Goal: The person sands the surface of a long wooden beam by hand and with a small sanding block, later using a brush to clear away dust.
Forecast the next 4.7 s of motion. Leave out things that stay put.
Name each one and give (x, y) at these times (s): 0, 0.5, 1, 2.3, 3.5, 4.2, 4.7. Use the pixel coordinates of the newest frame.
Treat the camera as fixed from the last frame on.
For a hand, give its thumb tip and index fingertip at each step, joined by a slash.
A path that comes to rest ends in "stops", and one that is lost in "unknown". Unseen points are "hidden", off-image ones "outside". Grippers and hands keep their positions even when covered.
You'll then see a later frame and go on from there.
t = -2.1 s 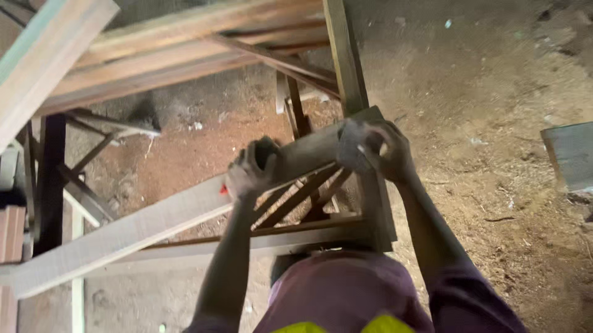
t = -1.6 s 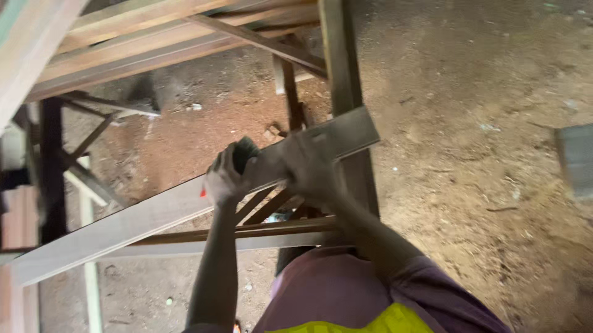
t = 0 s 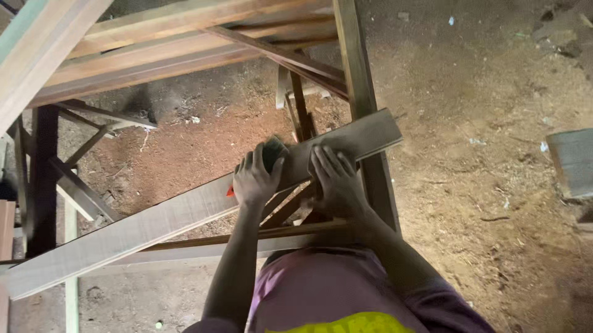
folded sandpaper pad: (329, 154) (370, 140) (366, 140) (349, 147) (353, 142) (319, 211) (326, 208)
paintbrush with orange-tipped handle: (261, 163) (262, 162) (262, 164) (263, 157) (264, 157) (320, 141) (360, 105)
left hand: (283, 159)/(263, 143) (282, 159)/(261, 142) (282, 159)/(261, 142) (282, 153)/(260, 138) (277, 161)/(262, 137) (314, 147)/(318, 137) (351, 89)/(348, 94)
right hand: (319, 183)/(333, 145) (344, 166)/(360, 129) (344, 162)/(357, 123) (349, 158)/(352, 131) (346, 173)/(359, 139) (333, 219)/(328, 206) (331, 216)/(331, 205)

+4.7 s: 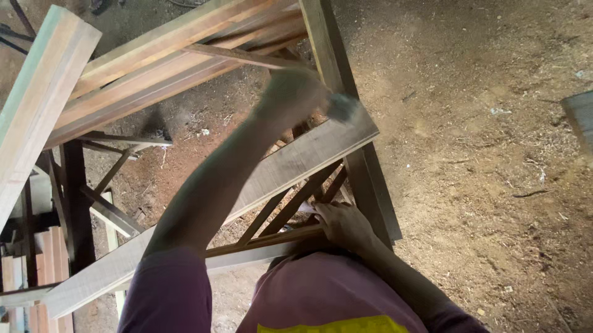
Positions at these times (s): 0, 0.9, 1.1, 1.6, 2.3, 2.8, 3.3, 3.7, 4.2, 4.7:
long wooden plank: (236, 199) (236, 199) (236, 199) (253, 215) (261, 205) (269, 192) (265, 197) (262, 197) (272, 197) (274, 194)
folded sandpaper pad: (310, 210) (310, 199) (314, 199) (263, 151) (201, 209) (230, 203) (308, 151) (230, 200) (231, 203) (268, 183)
paintbrush with orange-tipped handle: (326, 100) (300, 108) (262, 120) (168, 192) (162, 203) stops
left hand: (313, 84)/(311, 90) (301, 107)/(296, 108) (285, 115)/(283, 118) (172, 194)/(168, 198) (166, 209)/(160, 217) stops
right hand: (317, 217)/(316, 206) (321, 205)/(314, 192) (325, 200)/(320, 189) (257, 163)/(256, 151) (210, 213)/(205, 203) (219, 213)/(216, 201) (293, 175)/(293, 161) (228, 223)/(220, 210) (239, 220)/(229, 204) (252, 205)/(246, 194)

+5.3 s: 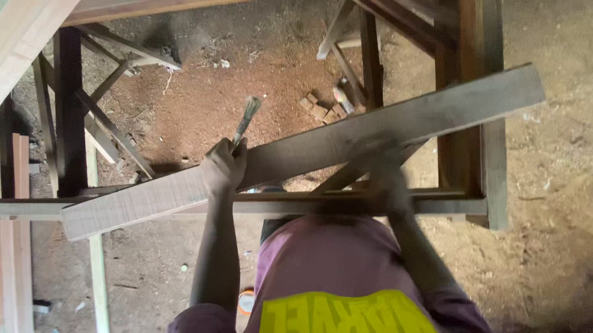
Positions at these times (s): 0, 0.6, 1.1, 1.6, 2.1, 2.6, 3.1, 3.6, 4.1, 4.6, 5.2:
long wooden plank: (304, 153) (307, 153) (307, 152) (307, 152) (301, 154) (305, 149) (302, 149) (304, 146) (301, 150) (286, 153) (301, 150)
folded sandpaper pad: (376, 150) (381, 150) (374, 147) (372, 149) (355, 153) (417, 130) (433, 127) (398, 154) (354, 164) (296, 161) (244, 177)
paintbrush with orange-tipped handle: (240, 132) (239, 132) (240, 133) (241, 131) (243, 129) (237, 125) (236, 124) (245, 124) (190, 143) (193, 139) (197, 142)
left hand: (245, 139)/(233, 153) (242, 140)/(231, 155) (244, 140)/(231, 154) (243, 140)/(233, 154) (247, 140)/(233, 155) (240, 135)/(233, 150) (240, 132)/(232, 147) (245, 135)/(238, 143) (198, 149)/(193, 159) stops
right hand: (372, 163)/(369, 151) (377, 160)/(374, 147) (374, 158)/(371, 145) (369, 161)/(367, 149) (362, 162)/(360, 150) (382, 148)/(382, 136) (413, 140)/(417, 128) (366, 146)/(370, 134) (333, 156)/(338, 145) (273, 178)/(275, 167) (243, 194)/(244, 183)

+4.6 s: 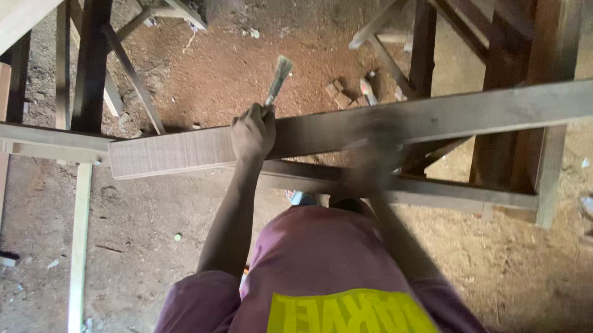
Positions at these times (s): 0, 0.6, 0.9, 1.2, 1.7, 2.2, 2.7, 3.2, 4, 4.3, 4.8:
long wooden plank: (343, 130) (358, 130) (359, 130) (360, 129) (373, 119) stops
folded sandpaper pad: (380, 134) (318, 143) (479, 121) (300, 150) (322, 142) (346, 160) (332, 120) (344, 122) (346, 125) (355, 123) (351, 130)
paintbrush with orange-tipped handle: (271, 96) (274, 100) (278, 102) (275, 97) (286, 126) (340, 128) (420, 77) (415, 74) (414, 73) (414, 72) (398, 72)
left hand: (272, 107)/(263, 118) (273, 109)/(263, 119) (276, 112)/(265, 121) (275, 110)/(265, 123) (306, 151)/(298, 136) (334, 158)/(326, 138) (322, 129)/(320, 124) (347, 138)/(336, 105) (368, 139)/(346, 107) (372, 137)/(375, 114) (317, 143)/(313, 122)
right hand: (351, 148)/(354, 138) (315, 160)/(316, 149) (444, 121)/(450, 113) (305, 165)/(304, 155) (333, 126)/(328, 127) (336, 141)/(323, 125) (418, 74)/(411, 79) (410, 74)/(398, 67) (410, 72)/(404, 80) (408, 75)/(403, 78) (393, 79)/(396, 80)

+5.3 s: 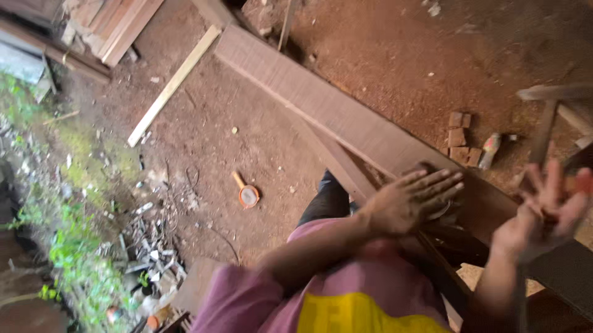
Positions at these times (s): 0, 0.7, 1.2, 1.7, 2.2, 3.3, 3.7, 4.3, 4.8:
long wooden plank: (468, 199) (468, 199) (468, 199) (468, 199) (468, 199) (439, 178) (426, 170) (392, 155) (397, 147)
folded sandpaper pad: (435, 194) (308, 98) (322, 101) (325, 101) (354, 119) (395, 152) (369, 132) (331, 120) (352, 138)
paintbrush with orange-tipped handle: (556, 194) (487, 211) (508, 172) (491, 171) (554, 173) (523, 158) (530, 160) (438, 123) (424, 112)
left hand: (409, 190)/(428, 171) (314, 119)/(318, 92) (324, 107)/(325, 78) (325, 112)/(330, 83) (350, 130)/(362, 108) (367, 152)/(376, 139) (342, 134)/(359, 110) (340, 142)/(344, 108) (335, 145)/(343, 124)
right hand: (535, 194)/(543, 183) (484, 208)/(480, 185) (459, 179)/(478, 185) (432, 167)/(436, 177) (534, 161)/(549, 159) (508, 151)/(526, 168) (508, 154)/(524, 165) (423, 115)/(431, 102) (411, 118)/(415, 110)

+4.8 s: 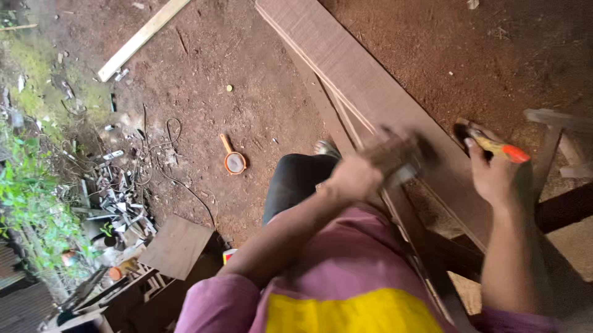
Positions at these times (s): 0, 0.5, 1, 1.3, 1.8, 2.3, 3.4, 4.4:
long wooden plank: (454, 180) (476, 154) (458, 149) (450, 147) (465, 151) (462, 155) (500, 173) (491, 152)
folded sandpaper pad: (405, 159) (391, 136) (376, 117) (355, 108) (412, 161) (425, 159) (404, 133) (373, 78)
paintbrush with orange-tipped handle: (486, 142) (498, 162) (498, 168) (499, 167) (492, 165) (485, 158) (488, 164) (412, 110)
left hand: (381, 161)/(398, 141) (372, 146)/(392, 128) (366, 136)/(394, 122) (365, 134)/(382, 117) (365, 156)/(396, 136) (381, 153)/(390, 150) (379, 115)/(401, 97) (362, 71)/(383, 52)
right hand: (470, 146)/(473, 136) (474, 143)/(477, 130) (483, 159)/(480, 152) (482, 164)/(484, 157) (478, 160)/(483, 147) (476, 162)/(477, 152) (469, 157)/(470, 150) (396, 100)/(422, 71)

